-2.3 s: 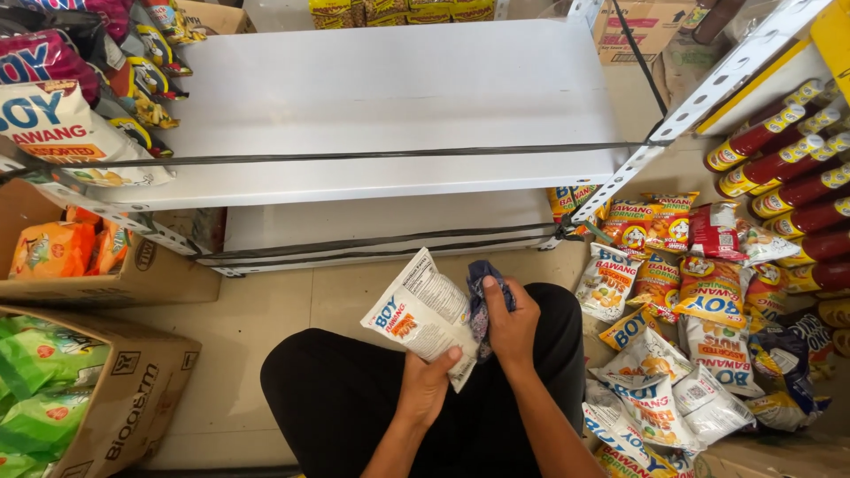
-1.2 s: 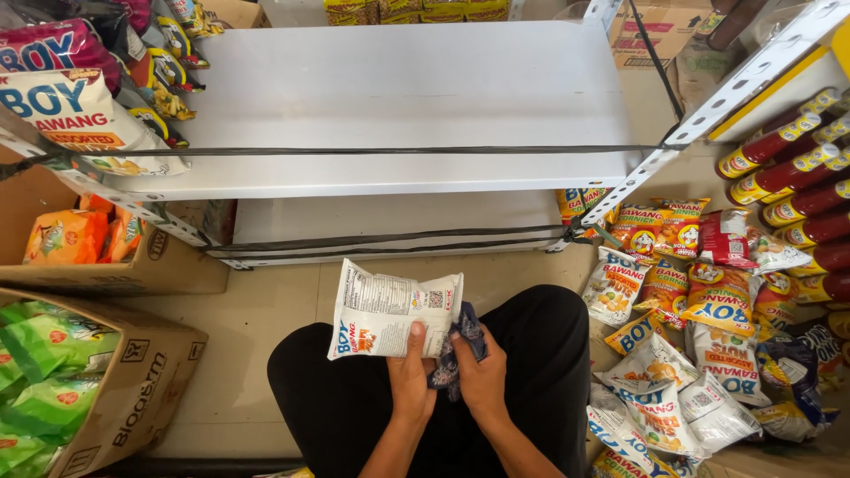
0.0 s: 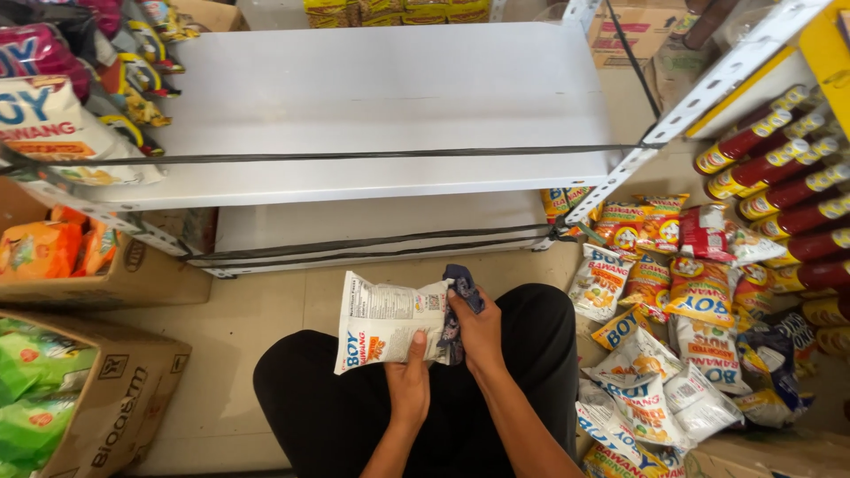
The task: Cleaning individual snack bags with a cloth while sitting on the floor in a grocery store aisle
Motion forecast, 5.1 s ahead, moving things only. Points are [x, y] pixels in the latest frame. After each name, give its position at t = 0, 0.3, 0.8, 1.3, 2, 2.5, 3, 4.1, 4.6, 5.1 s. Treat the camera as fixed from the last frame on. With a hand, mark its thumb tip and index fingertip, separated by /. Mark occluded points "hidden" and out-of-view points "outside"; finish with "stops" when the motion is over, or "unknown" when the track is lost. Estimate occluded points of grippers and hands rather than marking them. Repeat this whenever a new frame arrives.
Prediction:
white Boy Bawang assorted nuts bag: [390, 323] [402, 324] [409, 317] [414, 318] [423, 320] [434, 330] [467, 346] hidden [454, 377] [464, 372]
dark blue patterned cloth: [458, 305] [465, 295] [479, 298] [458, 301] [460, 291] [470, 290] [499, 300] [466, 325] [460, 332] [478, 331]
left hand: [423, 339]/[411, 314] [427, 339]/[417, 316] [435, 337]/[424, 314] [429, 342]/[427, 315] [417, 335]/[437, 317] [429, 347]/[443, 327] [470, 364]/[459, 316] [444, 355]/[448, 349] [451, 354]/[444, 349] [466, 358]/[461, 358]
right hand: [451, 297]/[450, 292] [459, 290]/[460, 283] [477, 288]/[473, 288] [449, 315]/[454, 283] [463, 299]/[470, 271] [468, 291]/[474, 259] [490, 281]/[489, 284] [421, 358]/[435, 327] [443, 335]/[455, 321] [464, 334]/[471, 323]

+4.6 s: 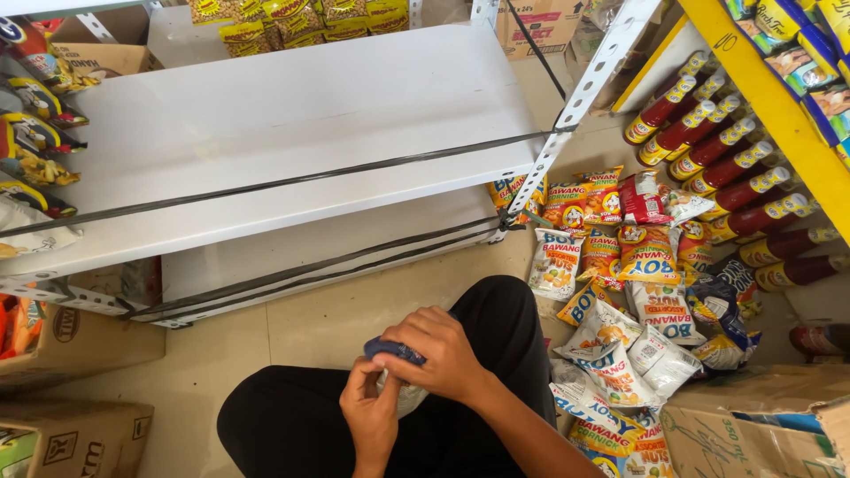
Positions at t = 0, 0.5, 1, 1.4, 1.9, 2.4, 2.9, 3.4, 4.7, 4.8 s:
white Boy Bawang assorted nuts bag: [406, 394] [412, 389] [403, 396] [412, 385] [409, 384] [405, 383] [406, 377] [421, 367] [406, 367] [413, 366]
dark blue patterned cloth: [394, 352] [415, 347] [402, 347] [416, 335] [417, 331] [435, 328] [426, 349] [447, 320] [440, 337] [448, 336]
left hand: [400, 372]/[392, 368] [413, 374]/[407, 376] [401, 379]/[381, 353] [405, 373]/[381, 352] [397, 373]/[390, 358] [380, 376]/[370, 366] [419, 379]/[410, 359] [412, 366]/[409, 342] [385, 367]/[383, 353] [385, 368]/[383, 354]
right hand: [377, 359]/[388, 342] [400, 353]/[406, 340] [385, 347]/[396, 338] [407, 332]/[408, 326] [402, 331]/[403, 314] [421, 333]/[425, 316] [403, 340]/[424, 339] [451, 300]/[444, 284] [439, 338]/[428, 324] [450, 333]/[440, 323]

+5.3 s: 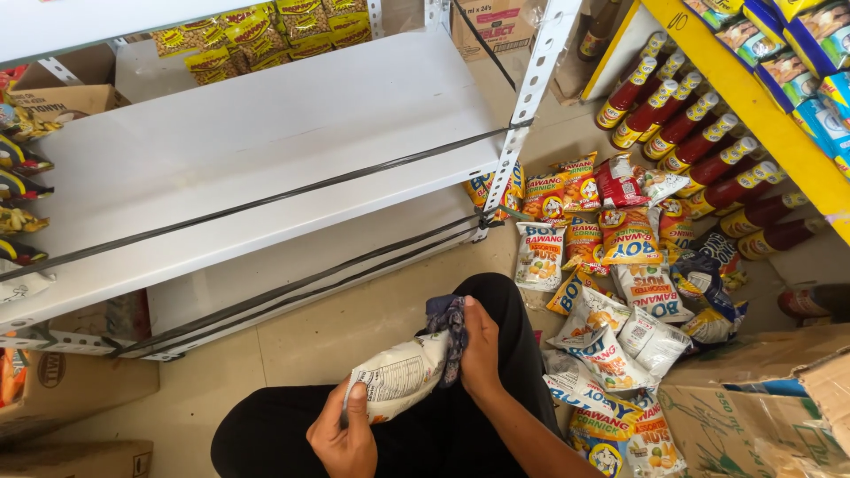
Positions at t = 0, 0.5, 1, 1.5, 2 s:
white Boy Bawang assorted nuts bag: [398, 374] [375, 376] [372, 375] [378, 370] [365, 338]
left hand: [360, 389]/[359, 378] [333, 387]/[330, 376] [322, 387]/[330, 380] [329, 385]/[335, 375] [350, 371]/[345, 338]
right hand: [470, 305]/[448, 316] [430, 348]/[436, 317] [448, 329]/[441, 313] [446, 333]/[439, 314] [443, 341]/[446, 318]

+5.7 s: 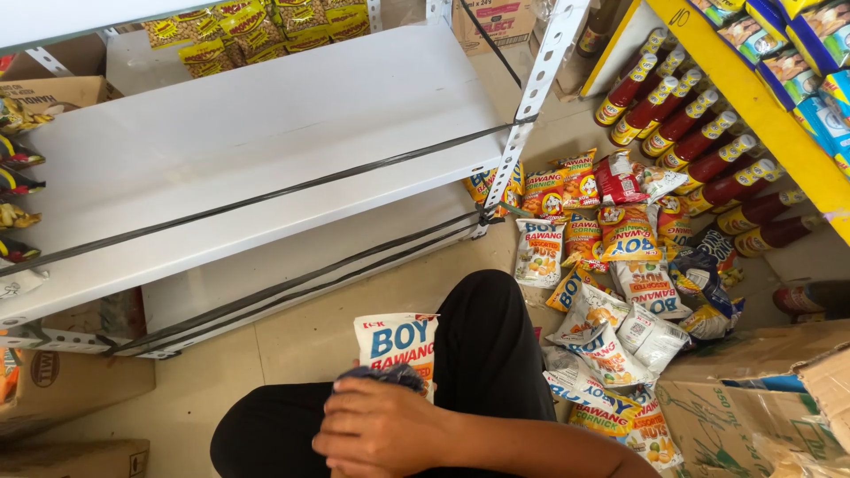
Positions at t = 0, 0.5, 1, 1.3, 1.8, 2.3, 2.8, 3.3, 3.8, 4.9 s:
white Boy Bawang assorted nuts bag: hidden hidden hidden [407, 404] [420, 391] [411, 392] [405, 392] [388, 372] [347, 361] [341, 369]
dark blue patterned cloth: [385, 377] [384, 355] [375, 381] [384, 356] [375, 364] [395, 346] [410, 333] [430, 310] [402, 368] [384, 359]
right hand: [330, 455]/[319, 440] [341, 430]/[344, 417] [360, 374]/[356, 361] [378, 325]/[374, 317] [372, 332]/[382, 331] [404, 320]/[399, 311] [407, 313]/[412, 303] [449, 283]/[440, 280] [406, 351]/[404, 332] [385, 346]/[384, 317]

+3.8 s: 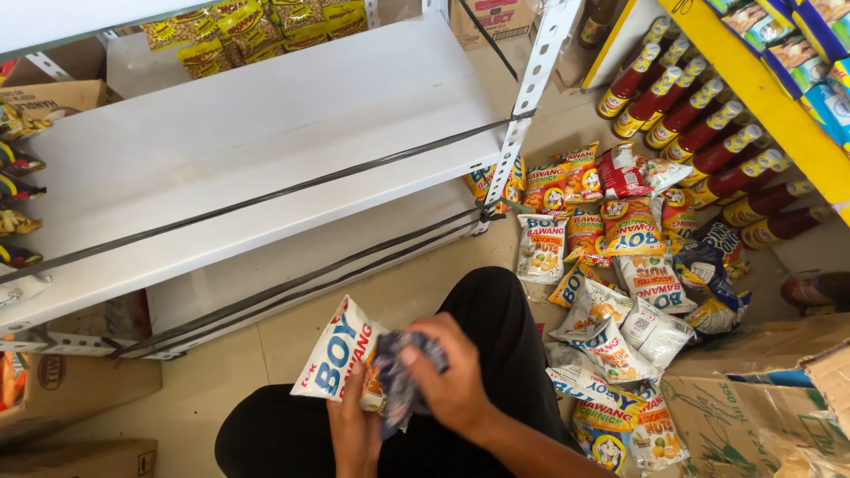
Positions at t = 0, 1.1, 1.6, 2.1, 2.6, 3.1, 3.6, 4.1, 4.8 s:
white Boy Bawang assorted nuts bag: [348, 364] [342, 372] [352, 375] [325, 377] [331, 385] [327, 380] [331, 381] [316, 391] [343, 378]
dark blue patterned cloth: [402, 372] [385, 361] [414, 348] [364, 378] [383, 343] [398, 364] [397, 322] [388, 357] [413, 311]
left hand: [367, 379]/[362, 354] [330, 381]/[340, 359] [346, 385]/[341, 364] [368, 389]/[353, 363] [346, 387]/[343, 365] [344, 386]/[327, 364] [346, 391]/[324, 368] [334, 393]/[314, 371] [356, 385]/[338, 362]
right hand: [407, 354]/[405, 335] [385, 349]/[384, 319] [407, 344]/[406, 328] [366, 396]/[362, 359] [393, 341]/[396, 310] [401, 357]/[398, 337] [402, 315]/[390, 299] [392, 341]/[390, 322] [413, 297]/[409, 291]

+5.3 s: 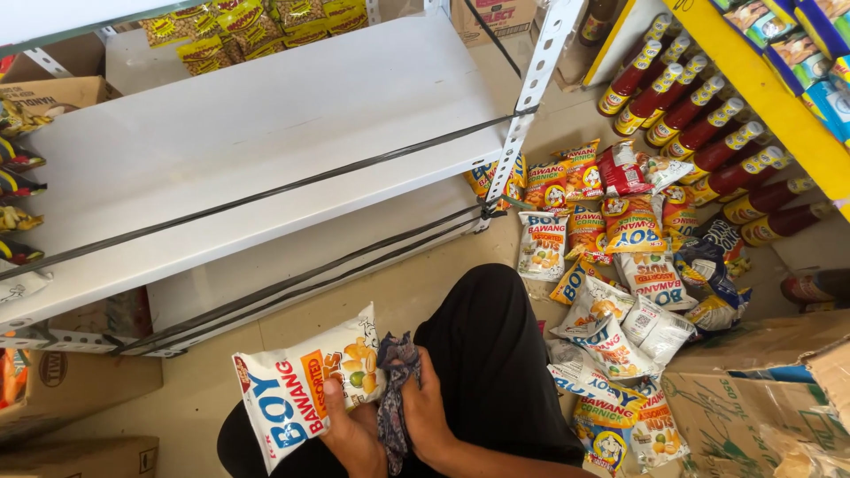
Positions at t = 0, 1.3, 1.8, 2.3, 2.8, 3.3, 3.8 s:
white Boy Bawang assorted nuts bag: [313, 382] [309, 380] [344, 356] [383, 365] [381, 350] [349, 356] [242, 376]
dark blue patterned cloth: [396, 385] [390, 371] [383, 310] [339, 327] stops
left hand: [330, 386]/[312, 367] [323, 386]/[308, 368] [349, 370]/[341, 347] [388, 374]/[374, 360] [398, 380]/[383, 366] [336, 372]/[336, 350] [211, 411]/[192, 377]
right hand: [399, 369]/[390, 354] [389, 359]/[390, 348] [388, 330]/[389, 297] [377, 322]/[360, 296] [383, 292]/[385, 298] [371, 283]/[357, 282] [267, 390]/[260, 334]

